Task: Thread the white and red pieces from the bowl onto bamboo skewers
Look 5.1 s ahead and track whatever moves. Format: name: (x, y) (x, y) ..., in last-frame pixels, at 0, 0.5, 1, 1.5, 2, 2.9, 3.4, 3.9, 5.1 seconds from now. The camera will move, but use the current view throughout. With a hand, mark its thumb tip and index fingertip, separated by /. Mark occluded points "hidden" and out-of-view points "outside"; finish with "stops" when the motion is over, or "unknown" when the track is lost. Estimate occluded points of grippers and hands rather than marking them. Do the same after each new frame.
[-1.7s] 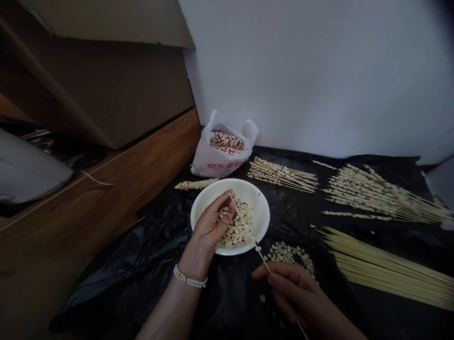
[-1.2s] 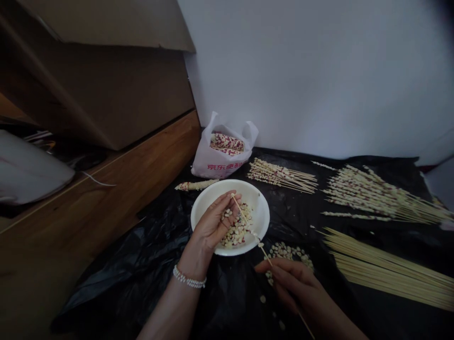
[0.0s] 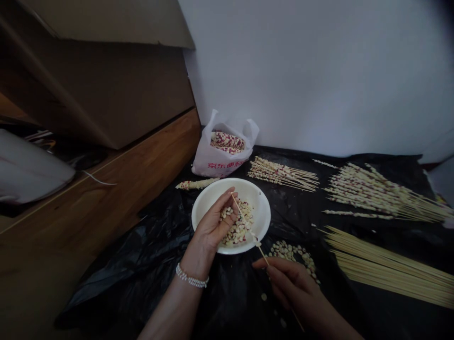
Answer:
bamboo skewer with white and red kernels: (263, 254) (263, 254) (268, 247) (267, 246) (267, 243) (264, 248) (272, 244) stops
left hand: (234, 197)/(232, 189) (236, 196)/(234, 191) (251, 204)/(251, 203) (257, 203)/(266, 219) (240, 197)/(262, 206) (242, 197)/(251, 204) (262, 210)/(270, 220) (264, 212)/(274, 222) (271, 215)/(277, 222)
right hand: (265, 265)/(251, 270) (264, 264)/(251, 268) (268, 259)/(256, 262) (268, 258)/(255, 268) (271, 260)/(258, 272) (268, 264)/(260, 281) (274, 257)/(266, 273) (275, 257)/(269, 275) (277, 255)/(273, 274)

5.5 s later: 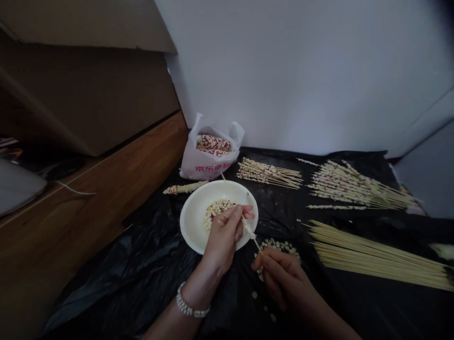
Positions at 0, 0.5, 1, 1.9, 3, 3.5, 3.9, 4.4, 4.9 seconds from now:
bamboo skewer with white and red kernels: (256, 243) (260, 246) (249, 259) (248, 261) (254, 257) (253, 256) (253, 257) (253, 257) (257, 247)
left hand: (245, 206)/(255, 210) (215, 206)/(221, 200) (224, 206)/(223, 193) (221, 202)/(220, 193) (221, 203)/(222, 194) (219, 199)/(218, 191) unknown
right hand: (260, 254)/(254, 272) (261, 250)/(252, 267) (251, 275)/(247, 295) (250, 279)/(248, 300) (258, 268)/(255, 291) (256, 267)/(253, 289) (256, 267)/(252, 291) (253, 268)/(250, 289) (258, 260)/(251, 275)

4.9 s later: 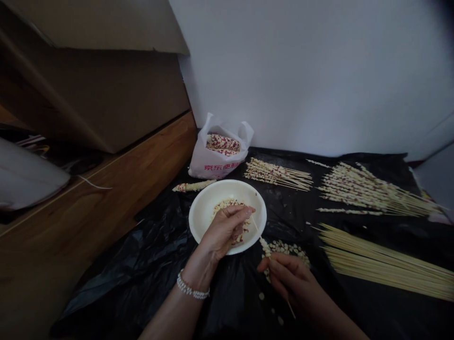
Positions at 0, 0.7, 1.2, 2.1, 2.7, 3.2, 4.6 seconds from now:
bamboo skewer with white and red kernels: (265, 246) (269, 242) (265, 246) (256, 256) stops
left hand: (254, 211)/(253, 215) (242, 213)/(242, 194) (234, 205)/(233, 195) (224, 198)/(223, 188) (225, 198)/(222, 189) (225, 197)/(225, 192) (220, 196)/(219, 189)
right hand: (267, 260)/(259, 274) (270, 253)/(260, 266) (267, 258)/(259, 272) (260, 270)/(253, 289) stops

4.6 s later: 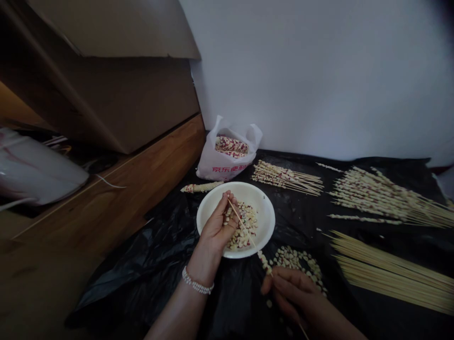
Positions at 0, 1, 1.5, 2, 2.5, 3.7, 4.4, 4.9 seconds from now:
bamboo skewer with white and red kernels: (264, 262) (267, 260) (265, 260) (267, 259) (266, 260) (280, 245) (281, 246) (268, 260)
left hand: (228, 198)/(226, 191) (228, 197)/(229, 192) (230, 197)/(229, 193) (234, 197)/(234, 193) (234, 197)/(234, 195) (278, 226)/(283, 231) (256, 220)/(257, 207) (231, 202)/(230, 191)
right hand: (269, 273)/(263, 295) (270, 273)/(264, 292) (270, 270)/(262, 289) (271, 272)/(263, 290) (270, 271)/(262, 289) (281, 257)/(269, 273) (281, 254)/(270, 269) (269, 272)/(260, 292)

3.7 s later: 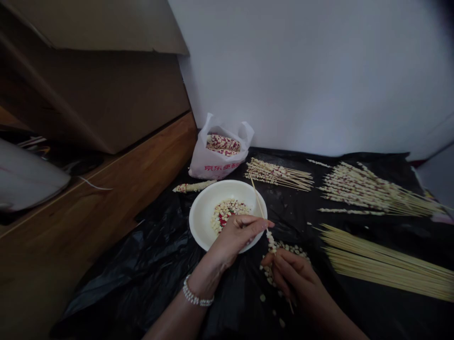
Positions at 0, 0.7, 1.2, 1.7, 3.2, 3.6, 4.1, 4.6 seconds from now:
bamboo skewer with white and red kernels: (271, 241) (273, 242) (260, 256) (256, 257) stops
left hand: (269, 222)/(274, 227) (248, 218)/(249, 204) (223, 201)/(223, 189) (221, 197)/(222, 191) (227, 196)/(226, 192) stops
right hand: (272, 252)/(261, 269) (272, 250)/(262, 264) (261, 268)/(253, 288) (259, 272)/(252, 293) stops

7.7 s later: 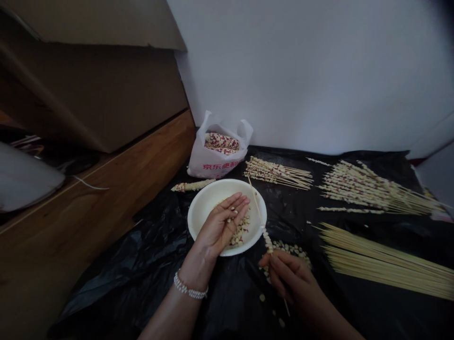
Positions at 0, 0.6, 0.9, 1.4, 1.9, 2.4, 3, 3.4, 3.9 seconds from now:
bamboo skewer with white and red kernels: (268, 243) (265, 247) (259, 257) (257, 258) (256, 258) (258, 259) stops
left hand: (240, 216)/(240, 195) (231, 201)/(232, 194) (228, 199)/(228, 191) (225, 197)/(227, 191) (225, 197)/(226, 190) (226, 197)/(227, 191) (222, 194)/(228, 190) (222, 194)/(226, 190) (231, 198)/(231, 196)
right hand: (268, 253)/(259, 269) (265, 260)/(258, 276) (260, 269)/(253, 290) (258, 269)/(253, 291) (258, 271)/(254, 294) (260, 268)/(255, 290) stops

